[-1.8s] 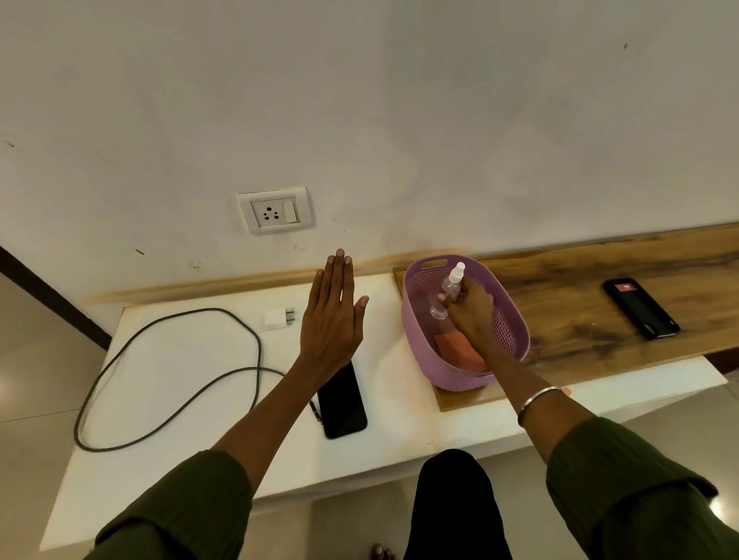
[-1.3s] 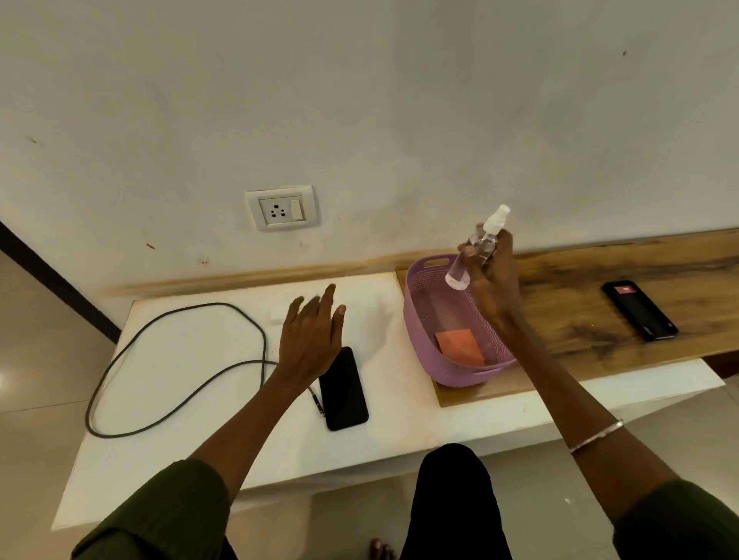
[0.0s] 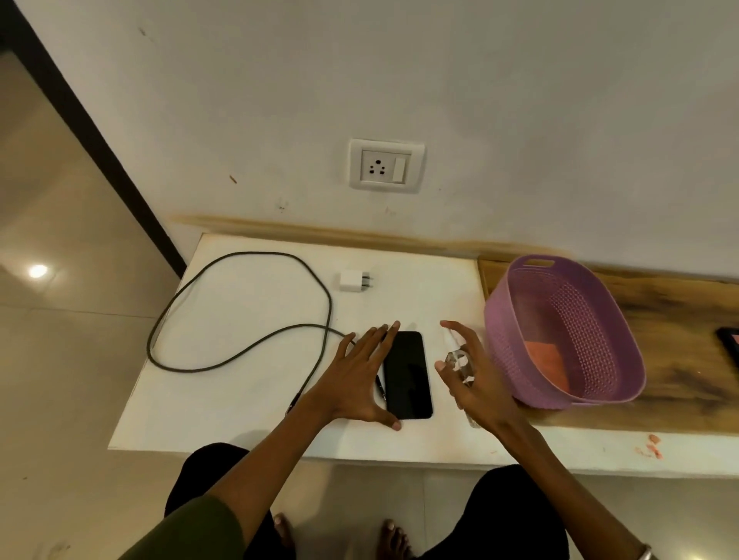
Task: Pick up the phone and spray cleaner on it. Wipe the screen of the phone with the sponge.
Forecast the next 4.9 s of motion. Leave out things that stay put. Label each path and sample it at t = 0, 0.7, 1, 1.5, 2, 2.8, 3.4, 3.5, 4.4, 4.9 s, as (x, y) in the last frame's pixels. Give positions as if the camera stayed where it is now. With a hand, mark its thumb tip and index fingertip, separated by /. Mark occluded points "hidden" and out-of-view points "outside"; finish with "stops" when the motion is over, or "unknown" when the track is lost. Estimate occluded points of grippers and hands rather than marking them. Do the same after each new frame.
small clear spray bottle: (461, 365) (450, 375) (451, 381) (480, 343) (472, 345) (589, 293) (549, 297) stops
left hand: (405, 425)/(394, 325) (407, 423)/(389, 322) (407, 424)/(389, 322) (406, 427)/(389, 322) (405, 426)/(389, 322) (409, 426)/(394, 323) (411, 428)/(396, 324) (412, 428)/(398, 323) (552, 350)/(559, 346) (537, 351)/(542, 346)
right hand: (433, 364)/(443, 323) (433, 378)/(433, 339) (434, 386)/(434, 346) (466, 343)/(467, 305) (464, 343)/(464, 303) (568, 284)/(585, 284) (527, 299)/(550, 293) (524, 303)/(548, 291) (562, 350)/(559, 331) (563, 355)/(565, 341)

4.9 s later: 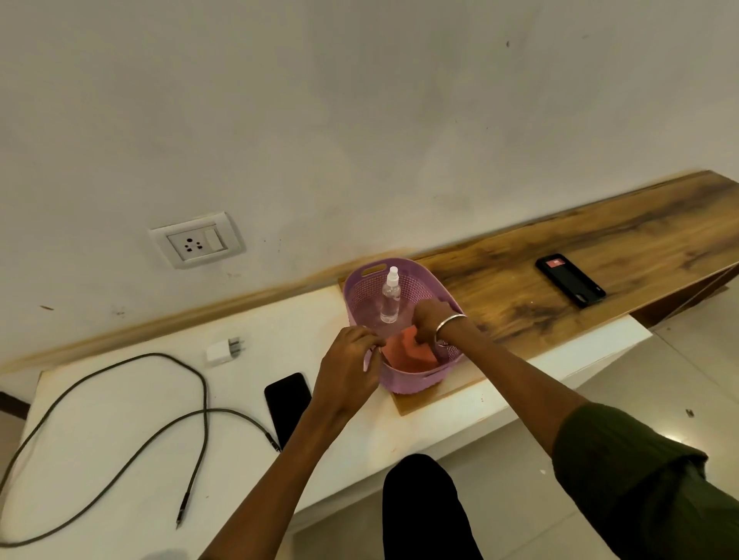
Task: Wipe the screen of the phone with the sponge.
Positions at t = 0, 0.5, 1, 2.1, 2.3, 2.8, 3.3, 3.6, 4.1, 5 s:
flat orange sponge: (409, 350) (401, 291) (296, 370) (290, 399) (287, 388) (312, 417) (321, 447) (317, 447) (295, 454) (282, 402)
black smartphone: (289, 409) (289, 409) (289, 409) (291, 424) (294, 422) stops
left hand: (377, 349)/(381, 342) (292, 425)/(252, 376) (293, 475)/(252, 387) (301, 469)/(263, 381) (301, 468)/(265, 384) (303, 467)/(266, 386) (300, 473)/(263, 385) stops
right hand: (418, 337)/(419, 325) (420, 291)/(424, 294) (307, 373)/(303, 355) (289, 430)/(292, 403) (291, 412)/(289, 390) (327, 442)/(313, 412) (332, 477)/(319, 441) (331, 475)/(310, 441) (314, 470)/(280, 452) (303, 412)/(278, 405)

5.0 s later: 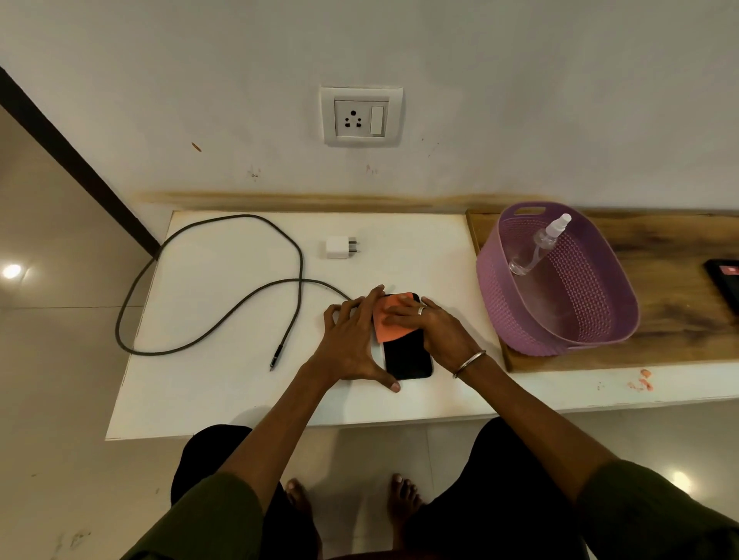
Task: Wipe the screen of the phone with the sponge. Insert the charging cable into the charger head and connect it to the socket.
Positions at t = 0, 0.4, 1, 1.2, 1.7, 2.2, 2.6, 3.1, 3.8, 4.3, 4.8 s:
flat orange sponge: (394, 316) (415, 309) (425, 361) (428, 377) (408, 375) (396, 326) (407, 323) (523, 287) (538, 297) (537, 306) (538, 305)
left hand: (403, 387)/(380, 288) (405, 383)/(382, 291) (408, 386)/(384, 292) (408, 386)/(385, 292) (402, 385)/(381, 289) (405, 386)/(384, 293) (407, 385)/(383, 289) (412, 393)/(393, 286) (470, 395)/(454, 309) (433, 365)/(437, 355) (288, 318)/(299, 308)
right hand: (408, 333)/(386, 317) (451, 330)/(413, 308) (457, 372)/(415, 354) (460, 384)/(418, 367) (435, 380)/(401, 370) (413, 337)/(394, 323) (442, 334)/(404, 319) (551, 313)/(540, 284) (565, 296)/(544, 292) (555, 311)/(540, 307) (596, 255)/(568, 253)

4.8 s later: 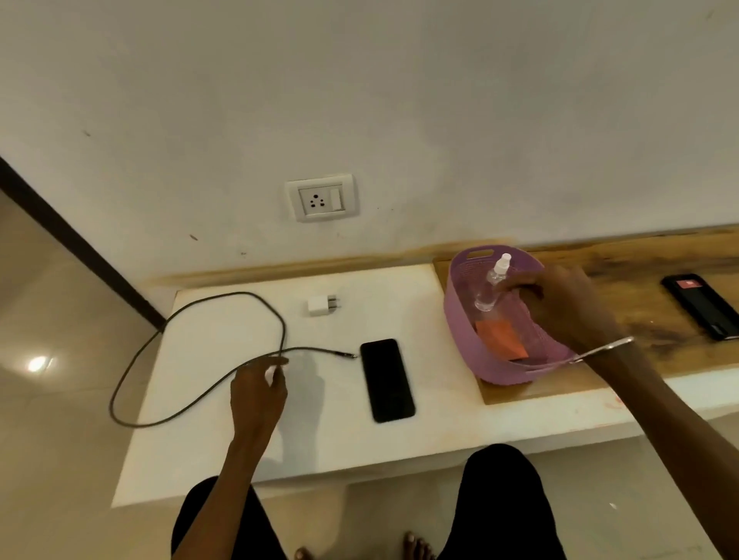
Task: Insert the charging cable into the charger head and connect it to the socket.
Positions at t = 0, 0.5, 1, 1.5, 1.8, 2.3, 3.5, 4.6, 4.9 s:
white charger head: (318, 305) (318, 305) (322, 306) (341, 319) (332, 326) (347, 321) (365, 295) (362, 291) (355, 288)
left hand: (276, 371)/(285, 362) (220, 387)/(233, 367) (338, 356)/(345, 350) (329, 337)/(329, 334) (316, 337)/(316, 337) (319, 323)/(321, 322) (346, 314)/(351, 315) (348, 308)/(352, 311) (346, 307)/(350, 308)
right hand: (525, 286)/(501, 287) (350, 320)/(336, 310) (334, 317)/(335, 302) (355, 300)/(349, 302) (323, 332)/(332, 316) (348, 303)/(352, 312) (370, 286)/(362, 284) (360, 290)/(360, 290) (353, 285)/(357, 282)

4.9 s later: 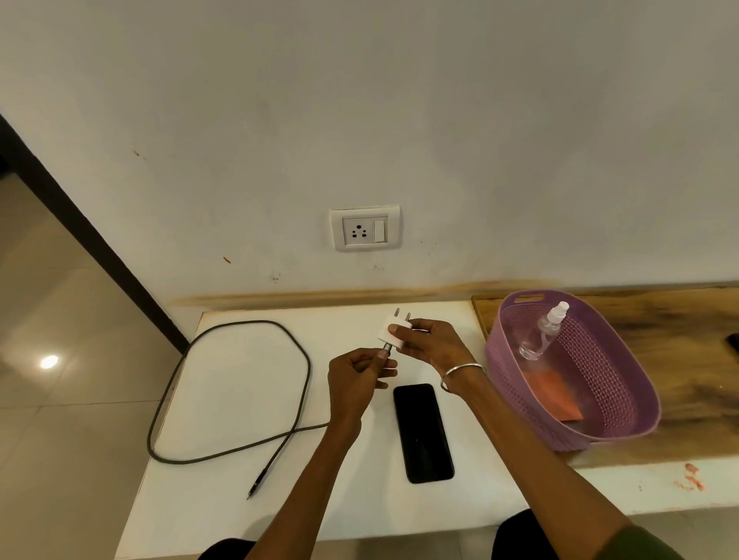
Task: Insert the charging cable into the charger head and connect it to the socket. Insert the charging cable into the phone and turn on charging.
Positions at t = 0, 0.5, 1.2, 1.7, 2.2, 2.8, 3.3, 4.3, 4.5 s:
black charging cable: (171, 380) (169, 379) (190, 358) (196, 348) (196, 350) (196, 349) (191, 356) (180, 372) (175, 384)
white charger head: (394, 330) (385, 324) (368, 253) (363, 246) (361, 249) (361, 244) stops
left hand: (382, 350)/(385, 351) (378, 330)/(384, 334) (367, 260)/(370, 270) (362, 254)/(364, 263) (360, 256)/(361, 265) (359, 251)/(361, 261) (358, 246)/(358, 258) (300, 369)/(301, 362) (316, 371)/(329, 369)
right hand: (392, 327)/(396, 323) (394, 322)/(394, 316) (377, 381)/(366, 378) (381, 395)/(368, 393) (389, 389)/(377, 387) (388, 385)/(375, 384) (382, 395)/(368, 393) (392, 424)/(376, 423) (403, 435)/(387, 430)

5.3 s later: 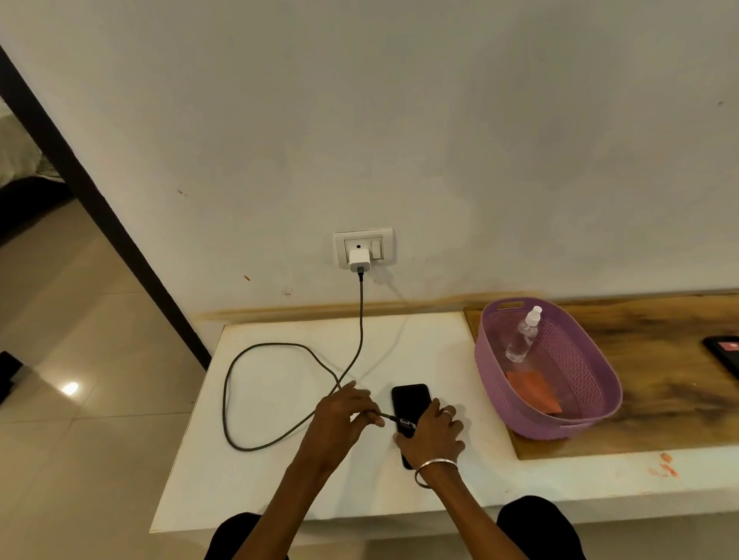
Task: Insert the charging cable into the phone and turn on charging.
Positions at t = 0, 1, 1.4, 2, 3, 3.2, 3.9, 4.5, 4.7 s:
black smartphone: (413, 423) (429, 376) (420, 365) (410, 368) (409, 377) (411, 377) (413, 376) (408, 384) (410, 384)
black charging cable: (225, 390) (224, 407) (228, 417) (230, 426) stops
left hand: (379, 418)/(380, 419) (372, 417)/(386, 404) (382, 417)/(387, 415) (382, 409)/(386, 404) (383, 411)/(387, 407) (386, 415)/(388, 412) stops
right hand: (394, 434)/(438, 402) (424, 370)/(418, 361) (444, 359)/(416, 352) (431, 363)/(406, 352) (428, 370)/(405, 364) (431, 370)/(407, 362) (434, 369)/(409, 361) (425, 376)/(402, 370) (426, 375)/(404, 370)

